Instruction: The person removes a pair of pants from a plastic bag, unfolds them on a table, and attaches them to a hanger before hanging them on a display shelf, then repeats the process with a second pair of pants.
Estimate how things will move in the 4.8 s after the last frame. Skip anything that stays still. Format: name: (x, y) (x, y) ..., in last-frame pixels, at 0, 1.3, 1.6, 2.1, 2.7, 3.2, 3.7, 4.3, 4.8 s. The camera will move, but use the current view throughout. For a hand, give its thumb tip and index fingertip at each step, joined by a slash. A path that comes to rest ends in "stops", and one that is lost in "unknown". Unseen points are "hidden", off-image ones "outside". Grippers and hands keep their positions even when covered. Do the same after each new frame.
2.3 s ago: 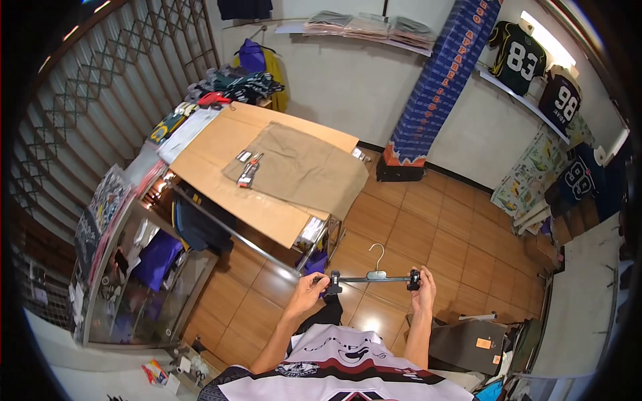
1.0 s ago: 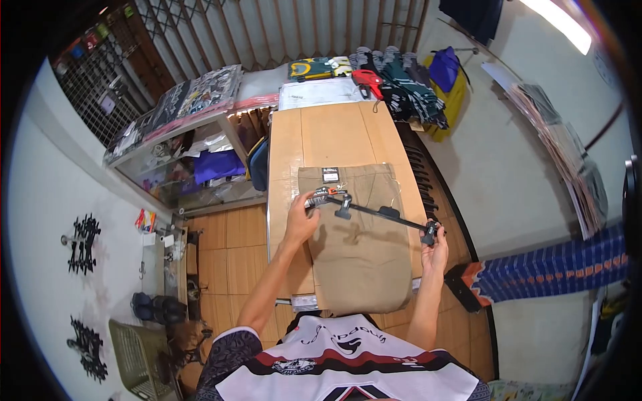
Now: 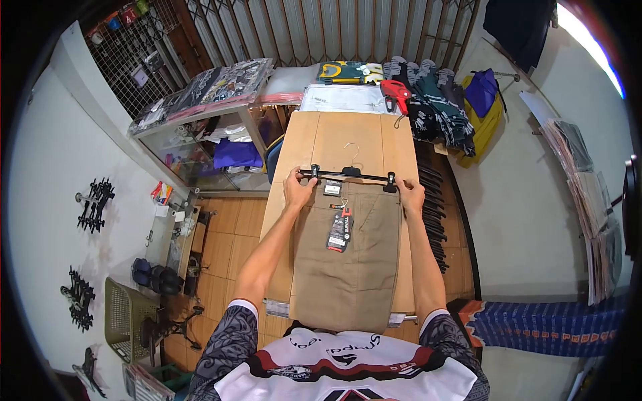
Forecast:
left hand: (315, 179)/(298, 167) (307, 174)/(305, 176) (306, 173)/(304, 178) (306, 173)/(304, 177) (305, 178)/(297, 174) (350, 172)/(344, 162) (404, 162)/(388, 169) (400, 144)/(385, 157) (403, 157)/(389, 170)
right hand: (398, 178)/(402, 183) (314, 158)/(319, 157) (316, 153)/(320, 154) (314, 163)/(317, 165) (388, 191)/(408, 181) (386, 195)/(396, 187) (393, 193)/(400, 190) (397, 191)/(400, 190) (398, 190)/(403, 187)

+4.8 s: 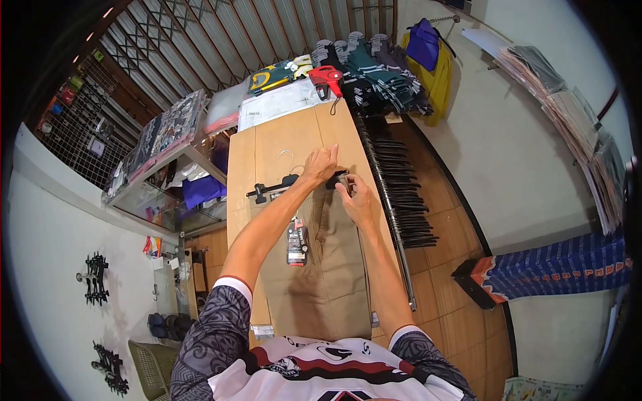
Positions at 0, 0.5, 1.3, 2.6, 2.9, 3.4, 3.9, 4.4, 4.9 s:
black clip hanger: (290, 181) (291, 182) (296, 220) outside outside hidden hidden hidden hidden
khaki pants with tags: (318, 259) (313, 263) (316, 280) outside outside outside outside (545, 397) (564, 369)
left hand: (337, 146)/(329, 163) (256, 200)/(238, 192) (244, 251)/(249, 243) outside outside outside unknown
right hand: (339, 184)/(346, 179) (337, 188)/(345, 179) (358, 256)/(361, 240) outside outside unknown

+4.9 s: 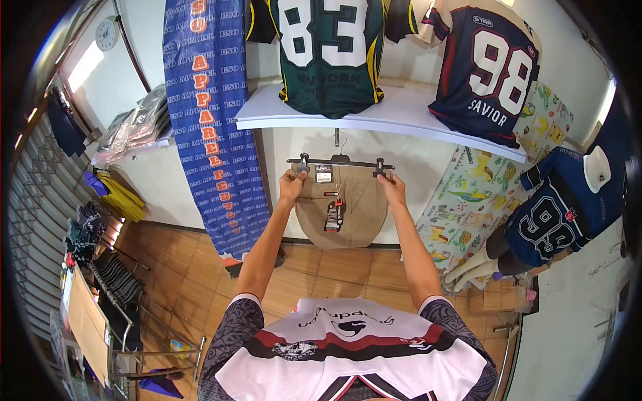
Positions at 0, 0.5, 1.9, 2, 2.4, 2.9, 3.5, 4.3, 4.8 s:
black clip hanger: (340, 160) (337, 148) stops
khaki pants with tags: (341, 206) (338, 196) (334, 183) stops
left hand: (305, 171)/(303, 171) (304, 157)/(302, 156) (254, 327)/(257, 330) (238, 308)/(239, 309) (206, 318)/(209, 319) (172, 305)/(175, 306) (118, 230)/(118, 228) (110, 142)/(107, 136) (116, 137)/(113, 132)
right hand: (378, 175)/(379, 175) (372, 161)/(373, 161) (348, 279)/(347, 283) (330, 258)/(329, 261) (286, 291)/(287, 293) (257, 297)/(259, 301) (147, 218)/(150, 219) (113, 134)/(118, 127) (126, 129)/(132, 120)

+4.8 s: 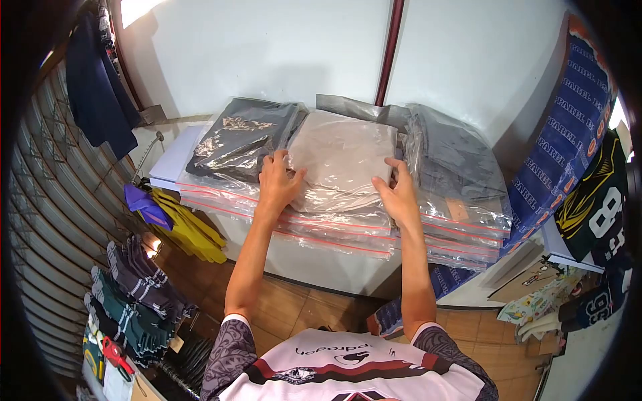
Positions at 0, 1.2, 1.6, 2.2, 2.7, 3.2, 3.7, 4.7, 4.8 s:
clear plastic bag: (339, 168) (373, 364) outside outside hidden outside outside outside outside
folded cream pants: (340, 161) (376, 365) outside outside hidden outside outside stops
left hand: (303, 172)/(284, 151) outside/(332, 383) outside unknown
right hand: (375, 179)/(388, 160) (426, 355)/(412, 333) outside outside outside outside outside outside outside

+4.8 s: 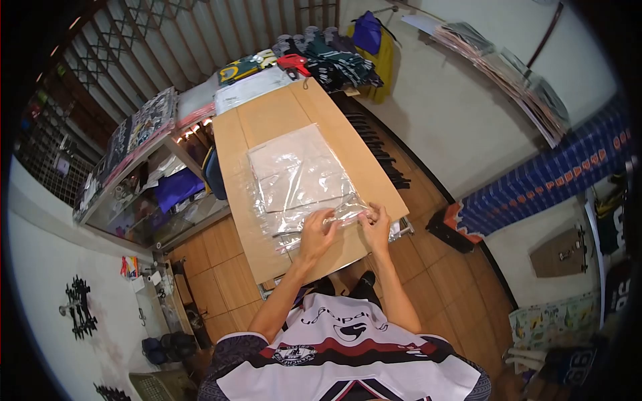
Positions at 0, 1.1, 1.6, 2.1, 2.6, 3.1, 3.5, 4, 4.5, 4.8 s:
left hand: (336, 223)/(333, 210) (348, 215)/(345, 209) (353, 220)/(352, 211) (355, 215)/(354, 212) (355, 213)/(352, 212) (348, 210)/(346, 207) (343, 222)/(341, 214) (325, 231)/(322, 221) (301, 222)/(297, 211) (296, 242)/(293, 232)
right hand: (361, 214)/(369, 204) (358, 217)/(369, 205) (361, 215)/(368, 207) (362, 212)/(368, 208) (360, 213)/(361, 214) (360, 216)/(363, 217) (356, 221)/(358, 222) (341, 225)/(346, 227) (335, 229)/(339, 233) (334, 231)/(338, 235)

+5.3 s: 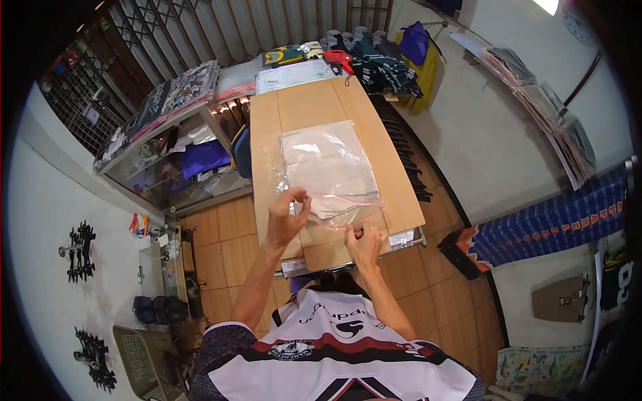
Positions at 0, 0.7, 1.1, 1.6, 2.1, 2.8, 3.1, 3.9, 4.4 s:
clear plastic bag: (329, 173) (328, 175) (327, 181) (320, 183) (321, 164) (218, 110) (116, 244) (135, 254) (157, 186)
folded cream pants: (329, 170) (334, 170) (339, 178) (340, 197) (335, 199) stops
left hand: (308, 199)/(303, 191) (305, 153)/(289, 137) (306, 147)/(289, 143) (281, 140)/(272, 141) (278, 105)/(279, 109) (140, 91)/(149, 88) (75, 246)/(82, 243) (101, 245)/(106, 245) (128, 183)/(134, 182)
right hand: (349, 228)/(354, 232) (325, 219)/(326, 214) (330, 235)/(335, 234) (338, 248)/(336, 230) (330, 252)/(333, 226) (322, 247)/(333, 226) (260, 249)/(268, 232) (167, 212)/(168, 214) (190, 154)/(191, 157)

